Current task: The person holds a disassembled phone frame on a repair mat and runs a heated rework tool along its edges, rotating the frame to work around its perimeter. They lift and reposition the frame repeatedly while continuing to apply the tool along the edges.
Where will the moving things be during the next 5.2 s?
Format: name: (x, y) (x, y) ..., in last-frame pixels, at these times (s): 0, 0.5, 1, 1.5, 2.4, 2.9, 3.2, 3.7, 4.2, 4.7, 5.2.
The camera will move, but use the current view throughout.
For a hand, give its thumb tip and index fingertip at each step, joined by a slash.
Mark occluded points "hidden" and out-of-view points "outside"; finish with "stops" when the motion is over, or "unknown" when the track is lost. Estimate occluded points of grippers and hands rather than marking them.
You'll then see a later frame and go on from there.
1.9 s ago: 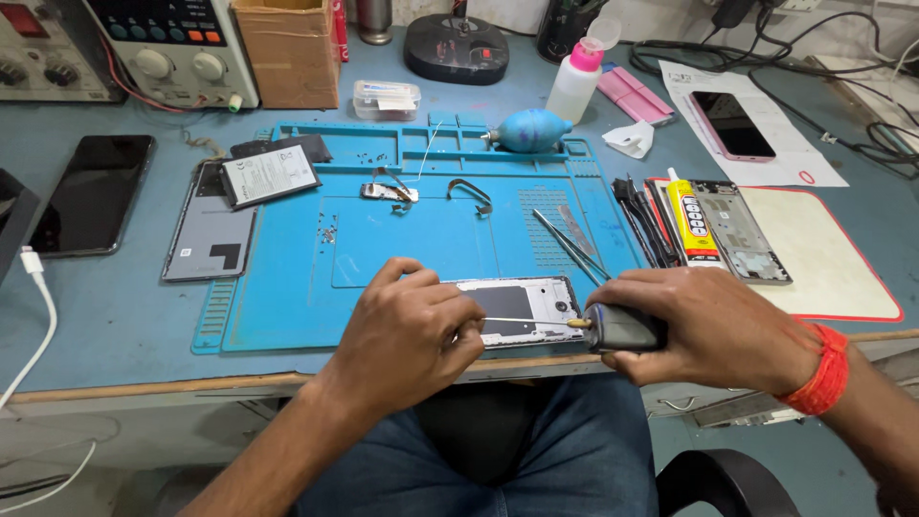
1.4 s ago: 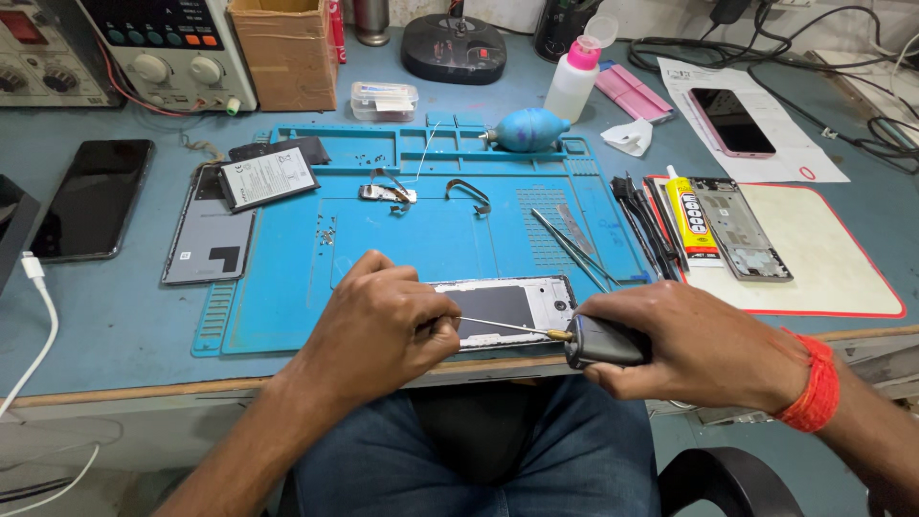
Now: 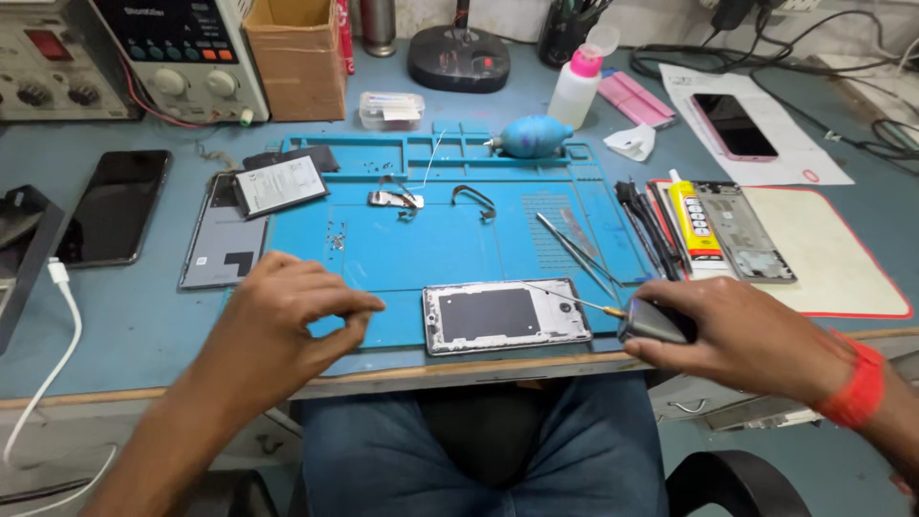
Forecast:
black rework tool with thin metal rod: (652, 323) (656, 304) (655, 299) (644, 295) (624, 285) (611, 318) (611, 349) (590, 364) (608, 356) (591, 361) (628, 344)
left hand: (354, 328)/(361, 314) (386, 340)/(380, 323) (446, 375)/(435, 273) (450, 377)/(436, 282) (454, 367)/(436, 290) (488, 331)/(491, 303) (459, 345)/(453, 348) (439, 339)/(433, 337) (420, 333)/(425, 318) (431, 347)/(423, 337) (359, 304)/(354, 307)
right hand: (626, 352)/(631, 306) (644, 332)/(639, 288) (642, 329)/(634, 281) (634, 327)/(625, 278) (613, 315)/(599, 268) (603, 353)/(584, 295) (609, 386)/(583, 324) (588, 400)/(580, 329) (601, 388)/(589, 324) (585, 396)/(570, 329) (617, 381)/(609, 324)

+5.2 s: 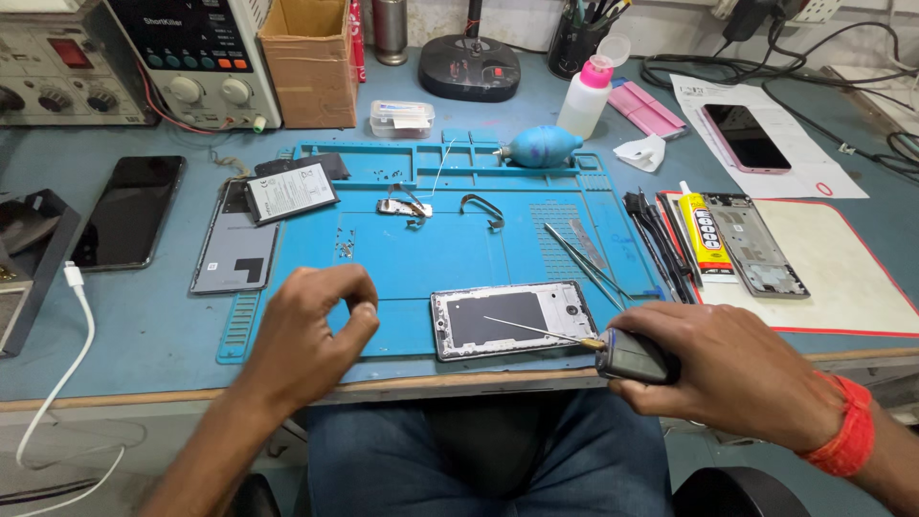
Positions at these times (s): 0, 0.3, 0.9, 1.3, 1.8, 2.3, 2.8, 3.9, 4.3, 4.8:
black rework tool with thin metal rod: (635, 356) (639, 333) (641, 309) (630, 303) (617, 302) (610, 300) (603, 298) (588, 329) (582, 345) (572, 356)
left hand: (366, 310)/(360, 314) (390, 325)/(382, 296) (455, 368)/(438, 276) (456, 369)/(437, 279) (455, 370)/(437, 279) (455, 368)/(435, 279) (457, 367)/(436, 276) (452, 333)/(449, 325) (427, 330)/(429, 328) (422, 323)/(427, 318)
right hand: (623, 393)/(616, 335) (622, 365)/(622, 314) (627, 339)/(624, 296) (621, 334)/(614, 289) (607, 333)/(599, 281) (602, 330)/(592, 280) (596, 329)/(584, 276) (582, 366)/(562, 299) (575, 379)/(558, 321) (558, 390)/(556, 326)

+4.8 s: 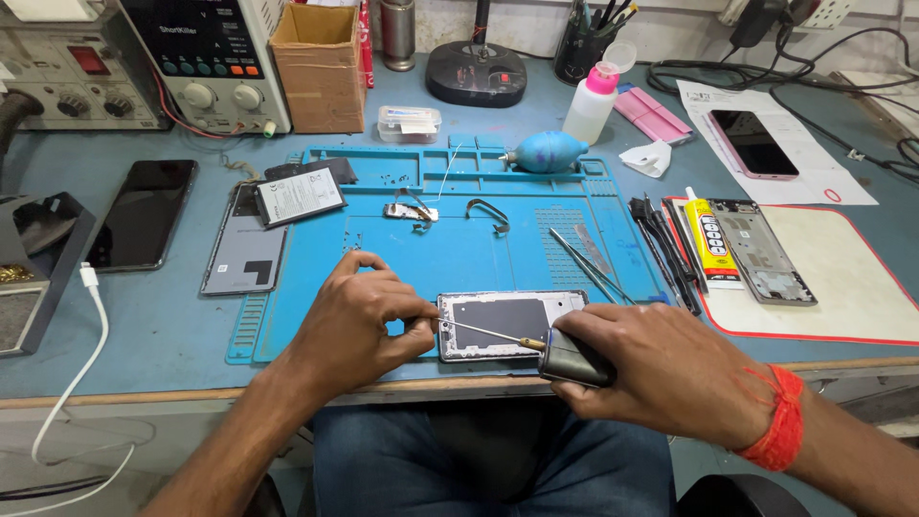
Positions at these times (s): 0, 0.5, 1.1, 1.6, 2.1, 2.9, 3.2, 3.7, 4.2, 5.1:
black rework tool with thin metal rod: (576, 360) (602, 388) (593, 361) (582, 371) (577, 375) (581, 367) (587, 362) (589, 361) (586, 375) (618, 311)
left hand: (427, 327)/(432, 321) (363, 284)/(367, 280) (445, 349)/(455, 330) (435, 344)/(429, 336) (431, 334)/(426, 330) (430, 311)/(436, 318) (429, 311)/(437, 313) (430, 307)/(440, 302) (429, 308)/(437, 317) (426, 331)/(413, 292)
right hand: (562, 394)/(561, 330) (585, 418)/(587, 353) (577, 394)/(569, 329) (575, 404)/(568, 340) (565, 408)/(575, 340) (570, 403)/(572, 333) (570, 395)/(574, 332) (569, 393)/(571, 334) (568, 407)/(560, 345) (602, 338)/(606, 296)

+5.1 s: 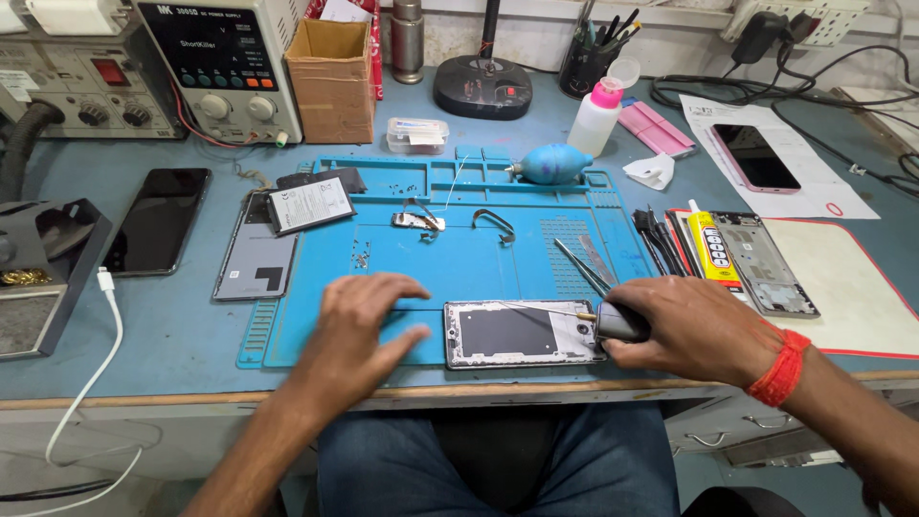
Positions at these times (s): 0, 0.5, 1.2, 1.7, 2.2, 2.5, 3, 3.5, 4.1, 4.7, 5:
black rework tool with thin metal rod: (622, 322) (643, 320) (651, 321) (643, 318) (638, 332) (561, 388) (475, 449) (479, 483) (519, 431) (486, 467) (551, 442)
left hand: (431, 338)/(419, 300) (462, 385)/(454, 286) (465, 380)/(445, 304) (468, 380)/(446, 310) (474, 373)/(455, 284) (516, 312)/(537, 297) (522, 355)/(552, 383) (533, 419)/(559, 452) (530, 439)/(548, 468) (509, 358)/(539, 371) (535, 308)/(567, 310)
right hand: (606, 348)/(610, 306) (627, 349)/(625, 305) (636, 352)/(633, 306) (631, 348)/(627, 301) (621, 362)/(613, 311) (553, 402)/(531, 376) (554, 348)/(533, 321) (562, 400)/(556, 389) (646, 313)/(638, 307) (742, 400)/(740, 375) (586, 428)/(566, 355)

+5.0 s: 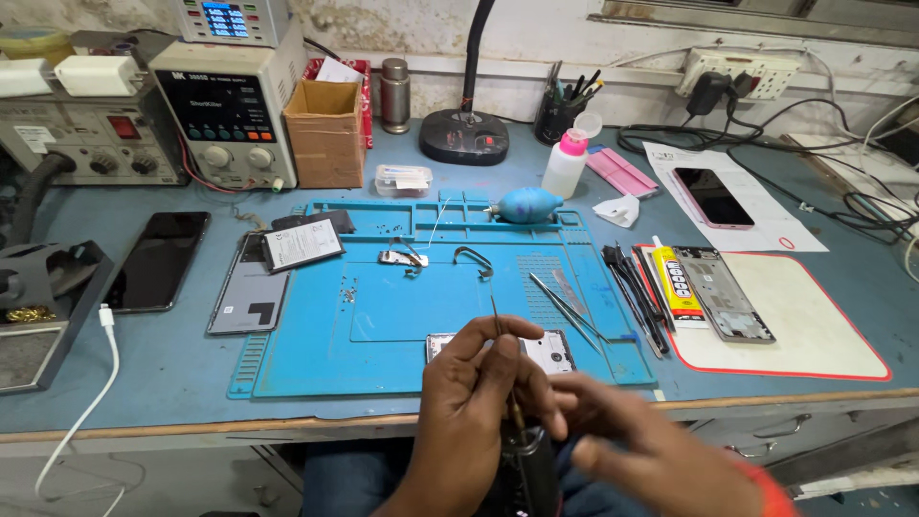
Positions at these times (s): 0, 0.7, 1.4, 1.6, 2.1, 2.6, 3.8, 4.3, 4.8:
white phone frame with black centre panel: (534, 352) (534, 352) (489, 357) stops
black rework tool with thin metal rod: (527, 464) (603, 350) (619, 348) (613, 347) (594, 347) (580, 344) (579, 346) (562, 345) (549, 345)
left hand: (509, 336)/(540, 338) (449, 433)/(439, 311) (452, 411)/(442, 315) (452, 411)/(439, 320) (452, 409)/(439, 319) (454, 410)/(438, 317) (453, 412)/(432, 303) (453, 411)/(434, 298) (454, 413)/(424, 291)
right hand: (566, 454)/(545, 384) (588, 372)/(586, 328) (608, 375)/(595, 331) (602, 376)/(592, 332) (589, 375)/(573, 329) (578, 372)/(558, 327) (570, 374)/(557, 328) (561, 372)/(543, 327) (548, 372)/(528, 327)

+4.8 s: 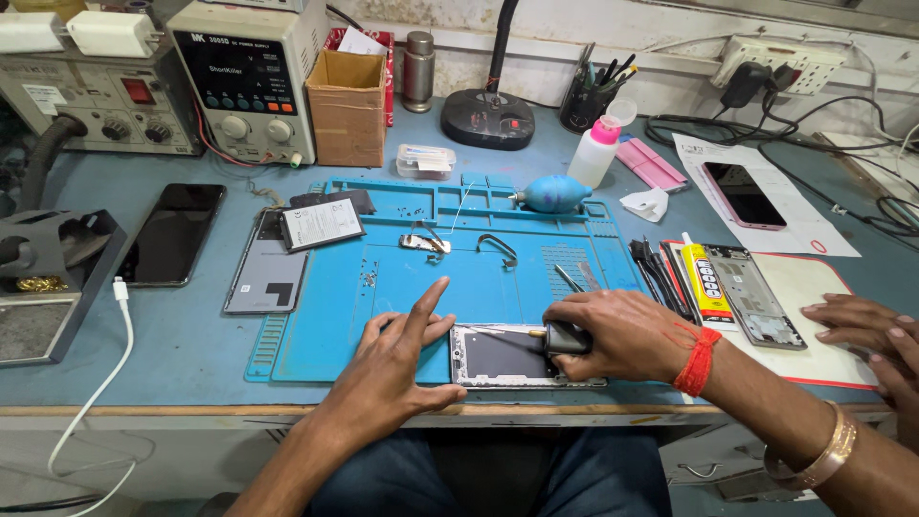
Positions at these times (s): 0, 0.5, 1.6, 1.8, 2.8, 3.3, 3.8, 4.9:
white phone frame with black centre panel: (527, 356) (527, 357) (526, 355) (525, 356) (526, 355) (533, 356) (517, 352) (486, 300)
black rework tool with thin metal rod: (567, 339) (565, 345) (563, 344) (562, 349) (574, 346) (657, 337) (679, 340) (612, 477)
left hand: (467, 403)/(442, 277) (466, 401)/(439, 274) (461, 398)/(435, 272) (460, 400)/(436, 272) (466, 401)/(444, 280) (522, 390)/(526, 317) (510, 359)/(514, 321) (503, 317)/(497, 289)
right hand: (566, 367)/(546, 320) (565, 378)/(547, 327) (558, 374)/(542, 322) (562, 379)/(544, 328) (558, 371)/(556, 333) (622, 345)/(630, 317) (648, 347)/(653, 321) (591, 485)/(597, 438)

